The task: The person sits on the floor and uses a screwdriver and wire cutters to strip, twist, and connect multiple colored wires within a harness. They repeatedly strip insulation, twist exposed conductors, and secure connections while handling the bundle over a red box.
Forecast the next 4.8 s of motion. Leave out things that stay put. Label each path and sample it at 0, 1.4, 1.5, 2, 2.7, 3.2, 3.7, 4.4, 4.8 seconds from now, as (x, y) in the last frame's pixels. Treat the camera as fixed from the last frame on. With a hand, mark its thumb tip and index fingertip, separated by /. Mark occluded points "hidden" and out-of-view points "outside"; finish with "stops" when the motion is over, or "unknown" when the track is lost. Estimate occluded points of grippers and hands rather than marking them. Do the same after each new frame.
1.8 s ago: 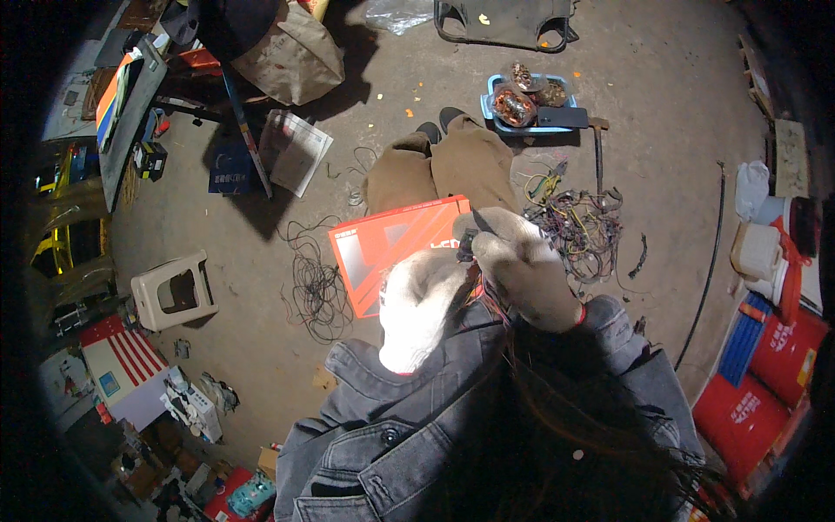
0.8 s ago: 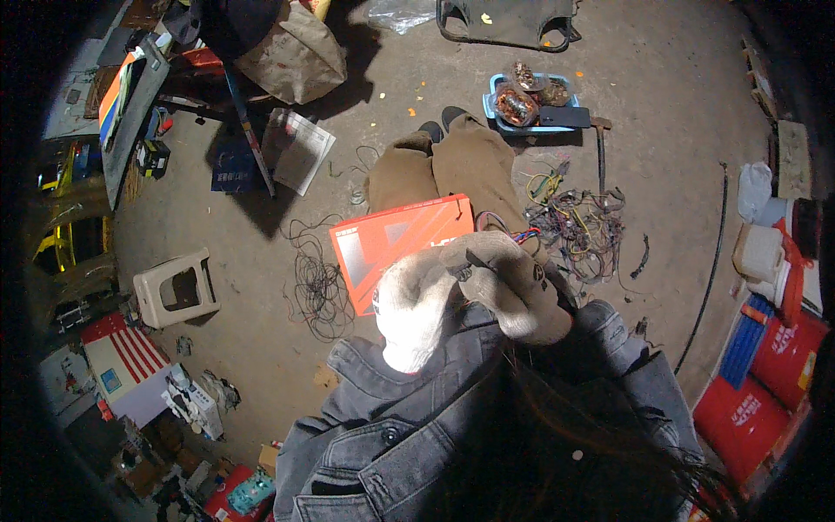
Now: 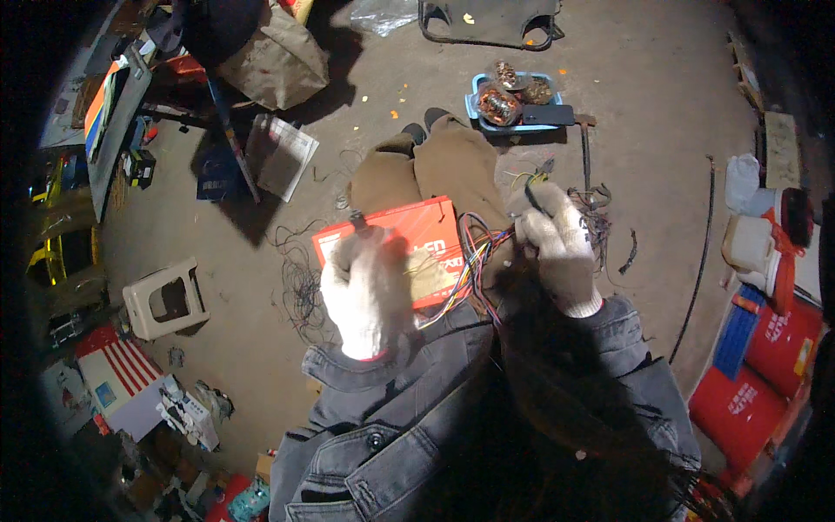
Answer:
multicolored wire harness with connectors: (480, 251) (469, 288) (466, 290) (460, 294) (420, 256) (415, 236) (397, 248) (457, 213) (459, 221)
left hand: (372, 240)/(374, 234) (417, 308)/(430, 278) (422, 313)/(429, 284) (374, 294)/(384, 269) (405, 304)/(391, 267) (381, 261)/(381, 245) (381, 275)/(377, 252) (384, 285)/(384, 275) (308, 283)/(300, 275)
right hand: (517, 221)/(512, 208) (490, 181)/(472, 181) (490, 183)/(473, 182) (481, 224)/(471, 237) (423, 269)/(410, 244) (435, 240)/(419, 214) (405, 249)/(392, 235) (398, 276)/(387, 266) (403, 284)/(400, 283)

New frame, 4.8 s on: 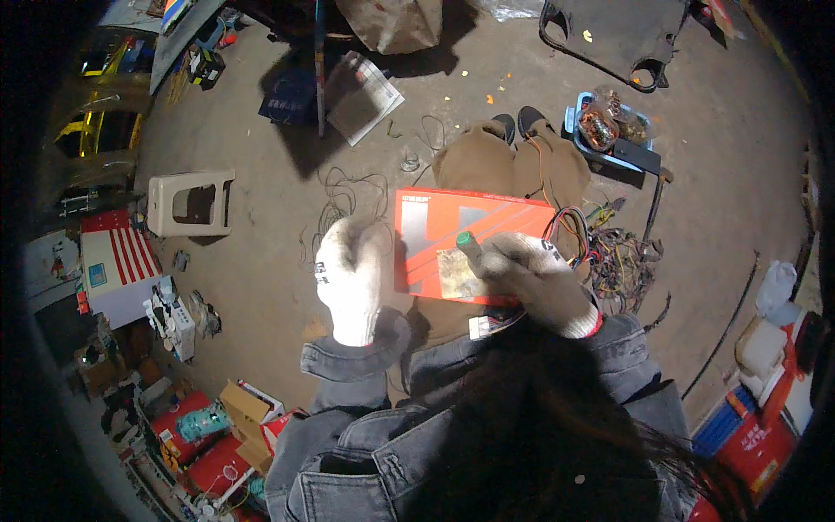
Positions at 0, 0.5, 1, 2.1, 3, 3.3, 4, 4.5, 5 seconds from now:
multicolored wire harness with connectors: (564, 227) (564, 231) (564, 231) (572, 229) (578, 235) (587, 236) (574, 235) (579, 235) (590, 238)
left hand: (371, 233)/(362, 221) (447, 289)/(445, 250) (470, 289)/(469, 255) (437, 231)/(429, 210) (429, 233)/(420, 212) (433, 237)/(424, 214) (439, 232)/(427, 213) (437, 231)/(428, 213) (440, 231)/(434, 214)
right hand: (486, 270)/(477, 267) (488, 276)/(467, 265) (477, 283)/(471, 261) (459, 233)/(451, 212) (459, 245)/(462, 216) (474, 240)/(477, 216) (455, 223)/(444, 209) (463, 220)/(457, 211) (490, 224)/(478, 216)

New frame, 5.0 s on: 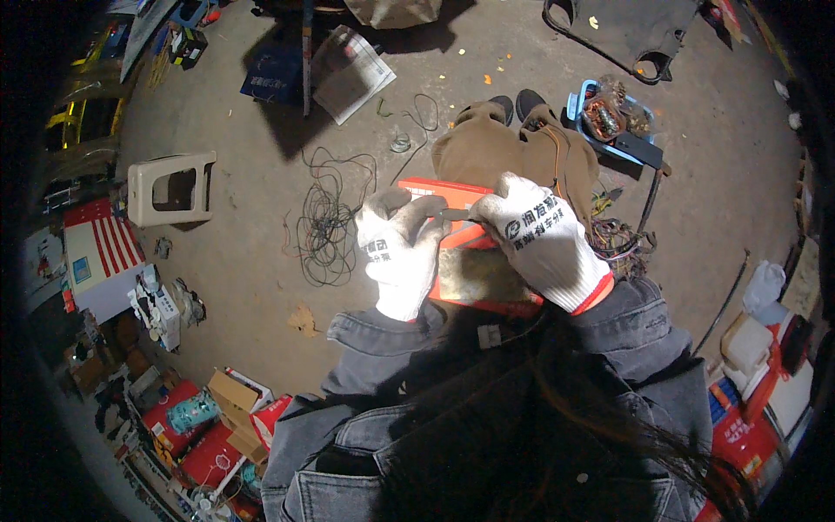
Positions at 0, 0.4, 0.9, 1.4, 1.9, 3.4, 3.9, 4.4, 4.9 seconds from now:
multicolored wire harness with connectors: (603, 243) (498, 215) (488, 232) (483, 241) (482, 247) (490, 250) (474, 259) (506, 231) (562, 254)
left hand: (441, 226)/(435, 208) (442, 227)/(437, 213) (442, 244)/(436, 213) (449, 258)/(454, 237) (455, 261)/(452, 235) (422, 238)/(401, 208) (440, 263)/(444, 246) (338, 225)/(323, 211) (344, 242)/(330, 209)
right hand: (499, 223)/(486, 214) (511, 211)/(505, 198) (493, 247)/(483, 214) (490, 250)/(480, 243) (481, 250)/(471, 239) (506, 290)/(493, 260) (487, 287)/(479, 273) (523, 244)/(523, 212) (569, 251)/(555, 220)

